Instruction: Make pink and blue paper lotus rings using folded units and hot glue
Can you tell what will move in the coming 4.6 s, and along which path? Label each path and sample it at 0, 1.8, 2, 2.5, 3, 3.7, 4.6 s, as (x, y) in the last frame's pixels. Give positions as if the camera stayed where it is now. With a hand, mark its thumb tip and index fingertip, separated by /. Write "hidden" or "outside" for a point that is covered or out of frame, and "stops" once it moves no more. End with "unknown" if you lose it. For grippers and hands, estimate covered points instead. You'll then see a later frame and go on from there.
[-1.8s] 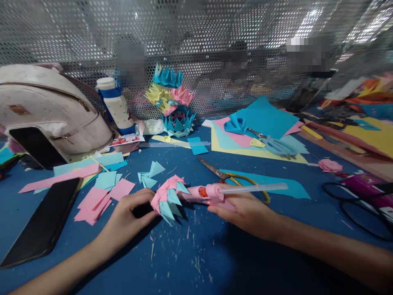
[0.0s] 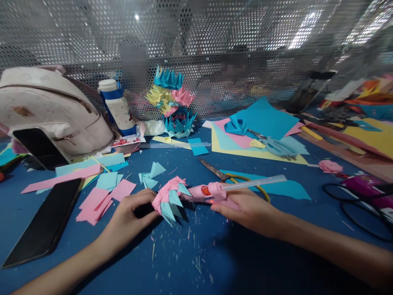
pink and blue paper lotus ring: (171, 199) (177, 214) (177, 217) stops
pink hot glue gun: (210, 193) (287, 167) stops
light blue folded paper unit: (156, 169) (156, 169) (156, 169) (152, 170) (176, 170) (172, 174) (175, 176)
left hand: (164, 207)/(164, 212) (163, 222)/(161, 227) (164, 224)/(162, 230) stops
right hand: (211, 204)/(202, 201) (314, 194)/(303, 180) (278, 230)/(255, 212) (157, 172)/(150, 174) (169, 161)/(165, 163) (179, 178)/(165, 176) (175, 173)/(170, 180)

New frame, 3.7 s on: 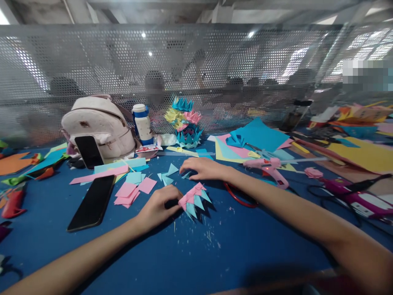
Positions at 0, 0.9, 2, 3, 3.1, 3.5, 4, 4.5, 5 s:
pink and blue paper lotus ring: (194, 200) (194, 200) (193, 198) (178, 180) (177, 180) (176, 178) (176, 180) stops
left hand: (185, 203)/(183, 209) (186, 202)/(183, 209) (185, 202)/(182, 208) (179, 192)/(178, 191) (179, 192)/(177, 191) (179, 190)/(176, 187) (180, 193)/(178, 188) (179, 190)/(176, 188) (175, 185)/(171, 190)
right hand: (192, 177)/(181, 175) (189, 172)/(185, 178) (189, 176)/(187, 176) (191, 179)/(189, 186) (189, 180)/(186, 187) (187, 181)/(182, 188) (187, 186)/(184, 191) stops

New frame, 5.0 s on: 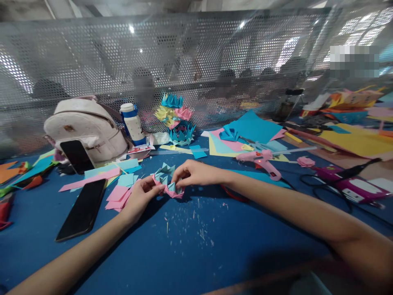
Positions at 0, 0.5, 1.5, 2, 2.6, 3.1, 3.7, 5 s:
left hand: (166, 185)/(162, 190) (168, 186)/(162, 190) (166, 189)/(163, 190) (168, 190)/(167, 191) (168, 190)/(163, 196) (169, 193)/(165, 199) (165, 187)/(166, 191) (162, 182)/(162, 183)
right hand: (178, 188)/(172, 189) (171, 194)/(170, 185) (167, 176)/(169, 178) (167, 178)/(167, 175) (166, 183)/(167, 178) (166, 186)/(166, 179) (165, 180)/(166, 179) (167, 189)/(165, 184)

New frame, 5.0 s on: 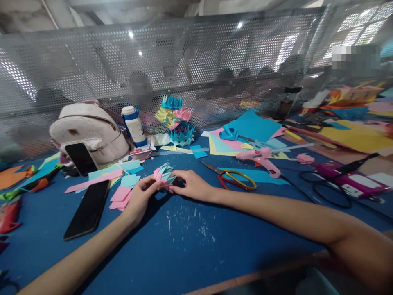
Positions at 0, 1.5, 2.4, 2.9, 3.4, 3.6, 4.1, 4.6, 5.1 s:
pink and blue paper lotus ring: (165, 178) (185, 198) (172, 183) (174, 185) (169, 179) (171, 181) stops
pink hot glue gun: (259, 156) (259, 156) (259, 156) (259, 156) (223, 174) (203, 184) (203, 187) (203, 192) (202, 192)
left hand: (163, 182)/(163, 183) (177, 203)/(178, 208) (172, 195)/(173, 192) (173, 197)/(175, 192) (168, 188)/(171, 182) (169, 189)/(173, 184) stops
right hand: (168, 188)/(166, 183) (202, 214)/(188, 201) (255, 177)/(264, 191) (255, 166)/(266, 169) unknown

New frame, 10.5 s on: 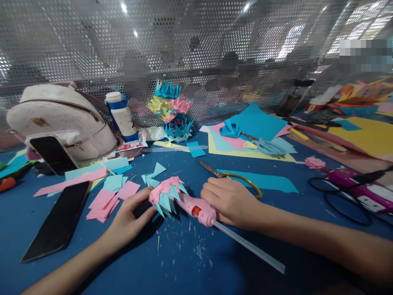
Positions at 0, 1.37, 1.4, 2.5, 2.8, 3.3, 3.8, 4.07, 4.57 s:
pink and blue paper lotus ring: (168, 195) (167, 194) (167, 194) (167, 192) (166, 192) (160, 184) (157, 180) (158, 182) (160, 186)
pink hot glue gun: (196, 210) (199, 204) (199, 204) (199, 207) (202, 202) (203, 208) (251, 141) (262, 151) (261, 159)
left hand: (158, 205)/(163, 197) (158, 205)/(164, 197) (158, 205)/(164, 197) (158, 204)/(165, 200) (158, 202)/(164, 199) (155, 192)/(157, 189) (152, 191)/(156, 181) (153, 191)/(155, 181) (157, 198)/(161, 194)
right hand: (203, 206)/(209, 204) (204, 207)/(212, 203) (204, 206)/(212, 203) (204, 205)/(211, 203) (206, 202)/(214, 201) (209, 200)/(213, 200) (241, 151)/(244, 159) (258, 154)/(259, 166) (281, 175)/(291, 173)

